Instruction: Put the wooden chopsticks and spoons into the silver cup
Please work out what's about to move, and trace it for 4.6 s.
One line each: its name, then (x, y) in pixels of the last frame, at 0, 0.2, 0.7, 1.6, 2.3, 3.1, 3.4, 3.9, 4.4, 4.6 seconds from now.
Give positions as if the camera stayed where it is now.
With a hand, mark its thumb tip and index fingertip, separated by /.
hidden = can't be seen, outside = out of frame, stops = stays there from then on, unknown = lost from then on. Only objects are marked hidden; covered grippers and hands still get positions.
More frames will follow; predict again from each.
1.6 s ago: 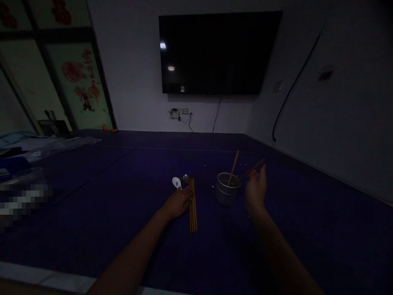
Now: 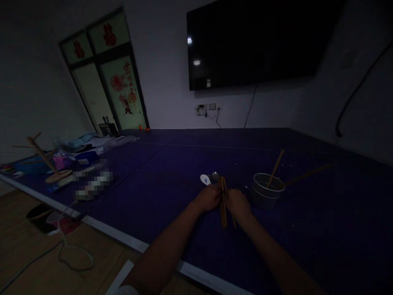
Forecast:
bunch of wooden chopsticks: (229, 202) (228, 202) (231, 202) (244, 178) (321, 177) (294, 175) (289, 174) (284, 170) (287, 173) (297, 176)
right hand: (226, 196)/(227, 198) (225, 195)/(227, 198) (227, 198)/(225, 196) (237, 177)/(234, 179) (297, 167)/(291, 175) (303, 172)/(311, 164) (294, 172)/(303, 162) (282, 175)/(284, 167) (284, 182)/(285, 173) (295, 182)/(302, 170)

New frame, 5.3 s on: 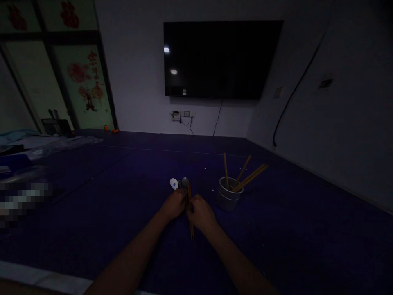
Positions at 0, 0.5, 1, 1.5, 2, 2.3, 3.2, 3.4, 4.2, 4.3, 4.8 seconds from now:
bunch of wooden chopsticks: (190, 210) (198, 201) (199, 191) (193, 188) (191, 188) (196, 186) (251, 177) stops
left hand: (185, 201)/(191, 200) (185, 201)/(190, 201) (193, 195)/(195, 194) (194, 186)/(200, 186) (192, 184)/(195, 179) (192, 184)/(197, 181) (187, 188)/(189, 187) (187, 188)/(190, 187) (179, 186)/(182, 184) (178, 187)/(180, 184) (178, 193)/(183, 188)
right hand: (191, 208)/(188, 206) (201, 203)/(198, 201) (201, 197)/(195, 192) (192, 189)/(189, 198) (191, 190)/(187, 196) (196, 185)/(191, 189) (244, 178)/(245, 180) (246, 175)/(244, 185) (255, 176)/(263, 171) (235, 180)/(235, 175) (186, 209)/(182, 212)

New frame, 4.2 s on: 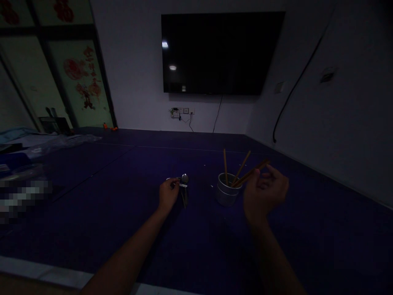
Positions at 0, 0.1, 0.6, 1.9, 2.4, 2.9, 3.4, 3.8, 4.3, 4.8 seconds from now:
shiny metal spoon: (185, 185) (185, 185) (185, 185) (187, 186) (188, 186) (187, 185) (195, 184) (226, 164) (242, 177) (235, 180)
left hand: (179, 183)/(181, 180) (178, 184)/(180, 180) (178, 189)/(183, 184) (176, 187)/(173, 181) stops
right hand: (255, 172)/(263, 166) (234, 175)/(235, 171) (186, 205)/(182, 208) (187, 203)/(184, 206) (190, 201)/(187, 198) (197, 198)/(193, 199) (201, 193)/(194, 186) (245, 167)/(260, 157) (248, 168)/(250, 161) (239, 174)/(238, 166)

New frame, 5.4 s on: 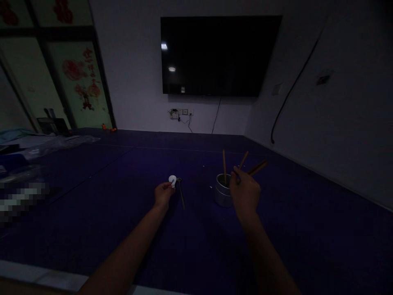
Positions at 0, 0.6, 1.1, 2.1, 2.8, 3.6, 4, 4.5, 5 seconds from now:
dark metal spoon: (182, 193) (182, 193) (181, 190) (182, 190) (186, 187) (212, 195) (242, 178) (239, 178) (230, 177)
right hand: (234, 174)/(232, 168) (201, 186)/(196, 181) (183, 206)/(180, 205) (191, 205)/(186, 206) (196, 199)/(191, 198) (219, 177)/(222, 169) (266, 176)/(284, 168) (242, 171)/(252, 162) (230, 172)/(231, 169)

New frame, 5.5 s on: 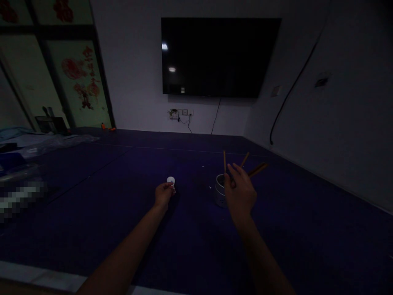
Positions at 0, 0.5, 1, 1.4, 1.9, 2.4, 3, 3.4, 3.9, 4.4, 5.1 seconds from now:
white ceramic spoon: (171, 183) (171, 183) (187, 189) (188, 191) (193, 190) (231, 171) (236, 178) (226, 181) hidden hidden hidden
left hand: (175, 189)/(174, 184) (176, 189)/(174, 184) (189, 191)/(188, 187) (186, 188)/(186, 186) (183, 184)/(183, 183) (179, 184)/(181, 184) stops
right hand: (228, 175)/(226, 166) (207, 187)/(200, 180) (188, 199)/(185, 189) (187, 199)/(183, 199) (196, 186)/(194, 189) (241, 177)/(237, 171) (238, 170)/(236, 174) (232, 172)/(229, 183) (227, 177)/(226, 185) (226, 182)/(224, 185) (225, 180)/(223, 180)

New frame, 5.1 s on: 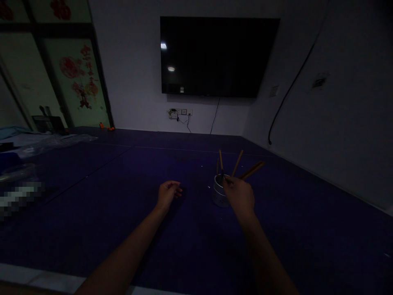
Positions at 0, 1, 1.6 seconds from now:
silver cup: (220, 191) (225, 192) (243, 181)
right hand: (224, 179)/(221, 180) (226, 200)/(224, 180) (232, 186)/(243, 177)

